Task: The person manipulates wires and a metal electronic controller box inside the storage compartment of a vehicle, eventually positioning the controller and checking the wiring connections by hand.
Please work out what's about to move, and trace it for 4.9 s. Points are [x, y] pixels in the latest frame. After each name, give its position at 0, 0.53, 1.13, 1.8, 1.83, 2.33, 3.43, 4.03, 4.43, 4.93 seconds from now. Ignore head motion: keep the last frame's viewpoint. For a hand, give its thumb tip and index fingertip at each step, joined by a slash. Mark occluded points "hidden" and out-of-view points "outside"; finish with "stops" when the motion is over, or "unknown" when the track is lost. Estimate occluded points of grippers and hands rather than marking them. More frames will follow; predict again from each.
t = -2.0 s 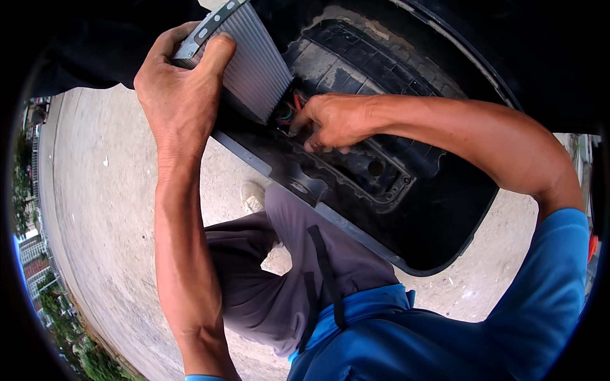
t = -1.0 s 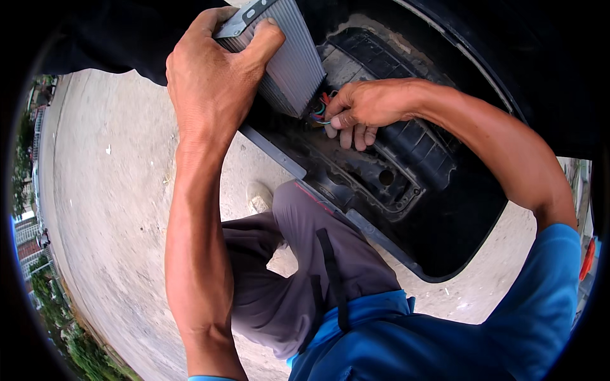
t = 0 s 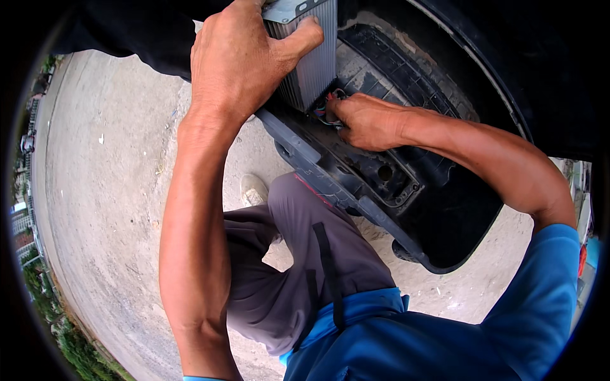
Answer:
multicolored wire bundle with connectors: [329, 109] [328, 108] [347, 116] [348, 114] [348, 114] [342, 117] stops
left hand: [314, 24]/[273, 3] [332, 21]/outside [330, 13]/[282, 3] [322, 1]/[287, 7] [318, 1]/[284, 8] [334, 8]/[290, 9] [334, 9]/[294, 6] stops
right hand: [351, 127]/[339, 122] [344, 118]/[341, 120] [369, 122]/[355, 123] [368, 118]/[354, 117] [368, 119]/[354, 117] [361, 129]/[348, 118] [344, 113]/[350, 125] [348, 107]/[351, 123] [347, 108]/[350, 122] [351, 113]/[348, 121]

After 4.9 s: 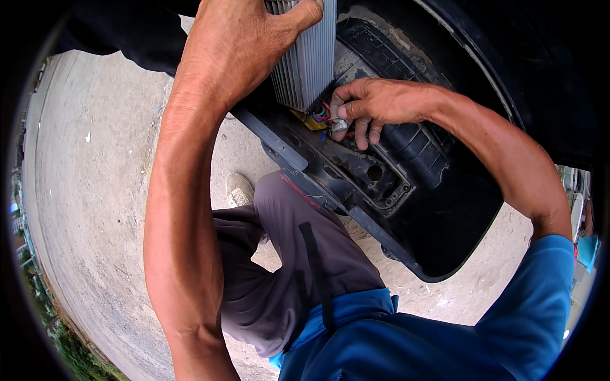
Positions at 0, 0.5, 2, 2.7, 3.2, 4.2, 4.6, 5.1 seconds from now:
left hand: [329, 4]/outside [329, 9]/[292, 2] [309, 5]/outside [308, 6]/outside outside outside [315, 15]/outside outside
right hand: [341, 112]/[338, 120] [338, 109]/[337, 120] [341, 111]/[336, 116] [338, 114]/[335, 120] [346, 116]/[336, 110] [343, 122]/[347, 125] [345, 148]/[334, 129] [340, 130]/[334, 116]

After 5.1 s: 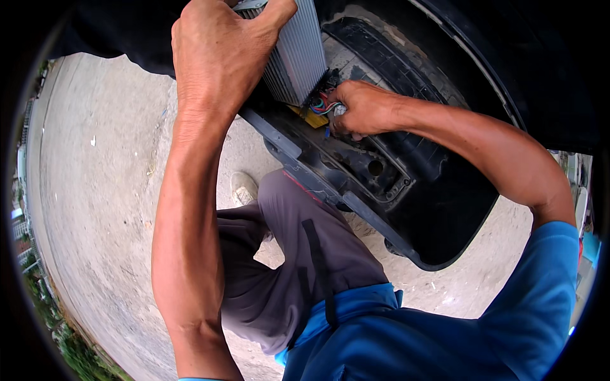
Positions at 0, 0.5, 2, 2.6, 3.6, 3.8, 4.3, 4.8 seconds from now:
silver ribbed metal controller box: [294, 51] [296, 52] [301, 55] [304, 77] [305, 84] [305, 85] [305, 81] [298, 51]
multicolored wire bundle with connectors: [325, 105] [322, 104] [331, 117] [335, 129] [338, 125] [339, 126] [335, 128] [331, 129]
left hand: outside/[258, 1] outside [307, 17]/[269, 6] [300, 42]/[264, 30] [311, 32]/[261, 33] [309, 35]/[264, 45] [304, 38]/[266, 40] [313, 103]/[318, 86]
right hand: [339, 126]/[333, 113] [348, 119]/[347, 113] [352, 140]/[344, 135] [360, 137]/[341, 125] [359, 138]/[340, 130] [362, 139]/[348, 136] [353, 135]/[345, 133] [347, 138]/[343, 132]

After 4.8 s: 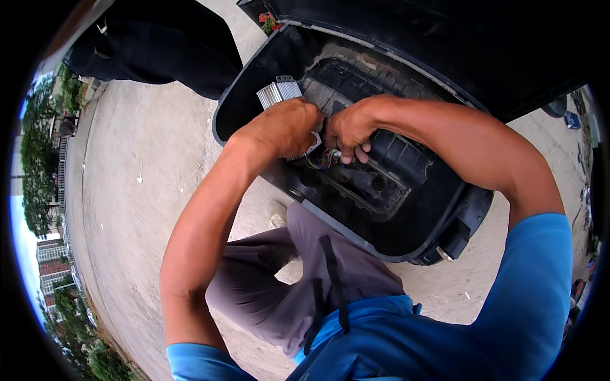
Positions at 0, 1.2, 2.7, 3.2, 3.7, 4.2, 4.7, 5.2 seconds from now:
silver ribbed metal controller box: [286, 101] [285, 133] [300, 128] [361, 160] [364, 181] [362, 176] [342, 182] hidden
left hand: [305, 139]/[309, 125] [261, 98]/[257, 94] [273, 97]/[288, 92] [266, 76]/[270, 85] [257, 81]/[258, 89] [288, 94]/[279, 98] [295, 129]/[282, 134] [337, 161]/[310, 153]
right hand: [343, 162]/[342, 157] [323, 125]/[318, 116] [300, 73]/[296, 66] [375, 168]/[379, 134] [372, 206]/[371, 179] [376, 207]/[371, 186] [351, 248]/[352, 183] [386, 242]/[385, 199]

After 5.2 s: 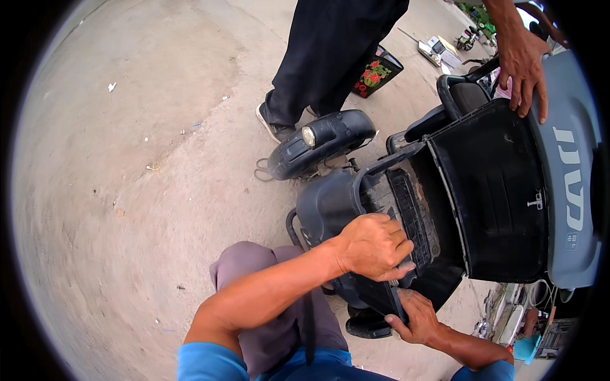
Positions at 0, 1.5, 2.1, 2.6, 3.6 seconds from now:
dark metal scissors: [263, 171] [263, 171] [263, 171] [267, 176] [273, 201]
left hand: [405, 266]/[392, 252] outside/[340, 369] [251, 341]/[236, 319] [214, 324]/[205, 308] [239, 331]/[236, 318]
right hand: [387, 320]/[395, 292] [398, 306]/[407, 287] [272, 243]/[279, 237] [263, 185]/[280, 171] [272, 225]/[277, 214]

